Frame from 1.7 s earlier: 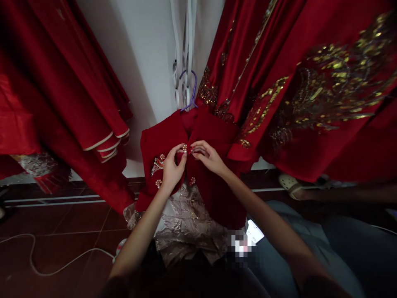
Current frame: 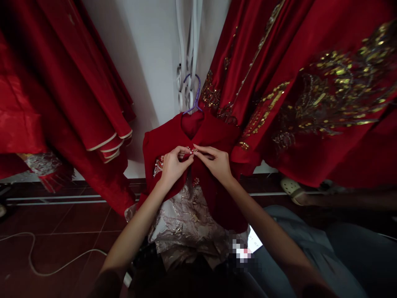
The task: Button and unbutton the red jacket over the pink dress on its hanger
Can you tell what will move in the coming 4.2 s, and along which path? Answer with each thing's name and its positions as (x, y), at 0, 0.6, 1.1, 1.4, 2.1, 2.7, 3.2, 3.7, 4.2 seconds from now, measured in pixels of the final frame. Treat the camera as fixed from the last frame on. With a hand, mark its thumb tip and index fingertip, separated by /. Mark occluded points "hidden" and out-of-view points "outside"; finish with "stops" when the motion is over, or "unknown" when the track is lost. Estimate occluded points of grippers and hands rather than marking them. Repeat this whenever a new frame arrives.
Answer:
red jacket with floral clasps: (195, 166) (194, 166) (194, 157) (192, 164) (186, 163) (193, 161) stops
left hand: (193, 157)/(192, 153) (191, 157)/(192, 153) (193, 164)/(195, 151) (184, 190)/(182, 171) (201, 196)/(199, 177) (165, 175)/(164, 168) (170, 174)/(169, 167) stops
right hand: (198, 154)/(195, 147) (195, 155)/(194, 146) (194, 162)/(198, 143) (198, 189)/(199, 165) (198, 167)/(204, 159) (176, 173)/(173, 165) (174, 171)/(173, 167) (175, 170)/(173, 166) (177, 169)/(174, 165)

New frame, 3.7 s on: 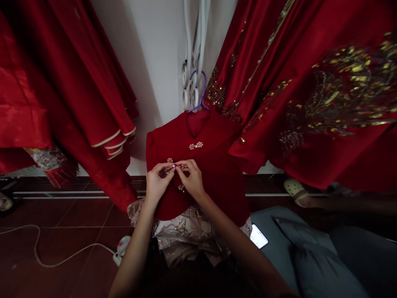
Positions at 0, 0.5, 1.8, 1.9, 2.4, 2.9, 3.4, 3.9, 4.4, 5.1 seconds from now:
left hand: (174, 170)/(174, 165) (175, 170)/(176, 165) (164, 224)/(170, 212) (161, 219)/(168, 212) (169, 210)/(174, 204) (176, 193)/(179, 190) (183, 190)/(182, 186) (183, 190)/(182, 186) (183, 192)/(183, 187) (179, 194)/(181, 187)
right hand: (179, 168)/(177, 164) (180, 167)/(177, 163) (194, 197)/(195, 190) (194, 199)/(195, 193) (194, 195)/(197, 190) (190, 186)/(189, 184) (190, 186)/(188, 181) (188, 185)/(188, 182) (188, 188)/(186, 184) (191, 192)/(189, 182)

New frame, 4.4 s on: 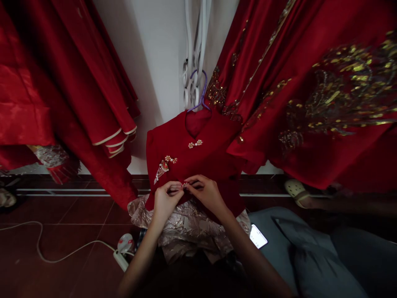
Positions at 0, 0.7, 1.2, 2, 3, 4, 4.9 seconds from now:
red jacket with floral clasps: (195, 161) (195, 161) (195, 162) (195, 162) (195, 162) (197, 161) (197, 129)
left hand: (183, 191)/(182, 186) (178, 192)/(180, 186) (184, 191)/(183, 189) (184, 184)/(182, 185) (175, 163)/(179, 159) (200, 145)/(199, 144) (160, 140)/(158, 121)
right hand: (188, 186)/(186, 183) (191, 190)/(189, 181) (193, 187)/(190, 182) (190, 191)/(189, 188) (191, 195)/(189, 192) (203, 192)/(200, 190) (214, 129)/(223, 131)

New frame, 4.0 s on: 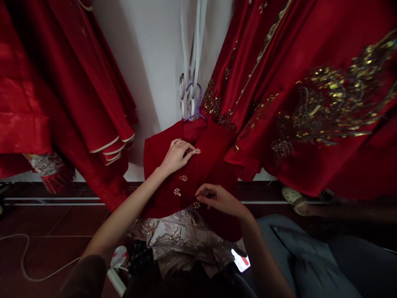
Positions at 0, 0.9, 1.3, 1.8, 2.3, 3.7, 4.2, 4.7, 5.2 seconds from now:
red jacket with floral clasps: (192, 170) (192, 139) (195, 139) (142, 201) (151, 191) stops
pink brocade dress: (186, 233) (186, 233) (186, 233) (200, 203) (199, 202) (200, 214) (202, 214) (204, 214) (210, 215)
purple wire hanger: (198, 113) (198, 113) (198, 113) (198, 114) (199, 114) (187, 112) (187, 112) (190, 113) (197, 114)
left hand: (196, 153)/(195, 152) (157, 147)/(155, 129) (150, 141)/(151, 143) (157, 176)/(156, 174) (165, 136)/(165, 139) (196, 170)/(195, 171) (200, 173)/(199, 174) (207, 174)/(205, 174) (226, 174)/(224, 174)
right hand: (199, 200)/(197, 198) (209, 137)/(218, 139) (226, 137)/(232, 144) (232, 136)/(232, 140) (233, 137)/(232, 137) (223, 185)/(221, 185) (239, 173)/(238, 172) (242, 165)/(242, 164) (232, 135)/(232, 135)

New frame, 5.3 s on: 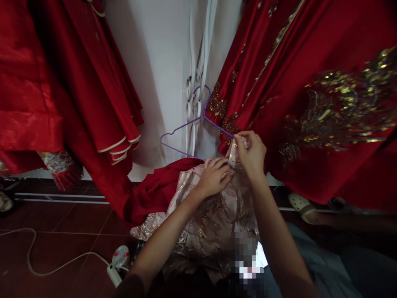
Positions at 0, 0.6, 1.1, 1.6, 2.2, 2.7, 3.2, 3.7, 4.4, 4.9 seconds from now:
red jacket with floral clasps: (155, 190) (155, 190) (155, 190) (155, 190) (148, 198) (147, 172) (154, 176) (163, 172) (163, 170) (169, 165)
pink brocade dress: (214, 219) (208, 208) (209, 209) (210, 208) stops
left hand: (233, 175)/(232, 176) (161, 155)/(163, 157) (157, 153)/(159, 153) (169, 138)/(171, 140) (158, 174)/(155, 175) (156, 127)/(157, 133) (174, 132)/(171, 136) (190, 121)/(189, 128) (183, 125)/(182, 133) (186, 130)/(184, 137)
right hand: (238, 137)/(237, 137) (243, 131)/(244, 134) (245, 129)/(247, 132) (241, 133)/(243, 136) (240, 133)/(242, 136) (240, 134)/(242, 137) (245, 132)/(247, 135) (242, 134)/(244, 137) (243, 132)/(246, 137) (227, 132)/(234, 139)

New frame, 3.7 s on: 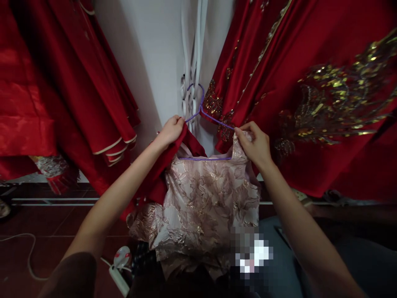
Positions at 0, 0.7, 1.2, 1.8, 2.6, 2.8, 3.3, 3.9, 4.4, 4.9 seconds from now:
red jacket with floral clasps: (156, 172) (157, 170) (163, 164) (161, 162) (189, 140) (190, 141) (198, 154) (195, 143) (195, 159) (194, 162)
pink brocade dress: (210, 207) (210, 206) (208, 206) (197, 218) stops
left hand: (185, 119)/(184, 127) (178, 124)/(177, 132) (181, 128)/(179, 136) (176, 132)/(173, 139) (174, 136)/(170, 140) (175, 136)/(172, 141) (187, 145)/(182, 144) (182, 157)/(182, 150) (192, 155)/(194, 146) (190, 156)/(188, 154)
right hand: (237, 130)/(239, 134) (238, 129)/(242, 133) (222, 130)/(230, 136) unknown

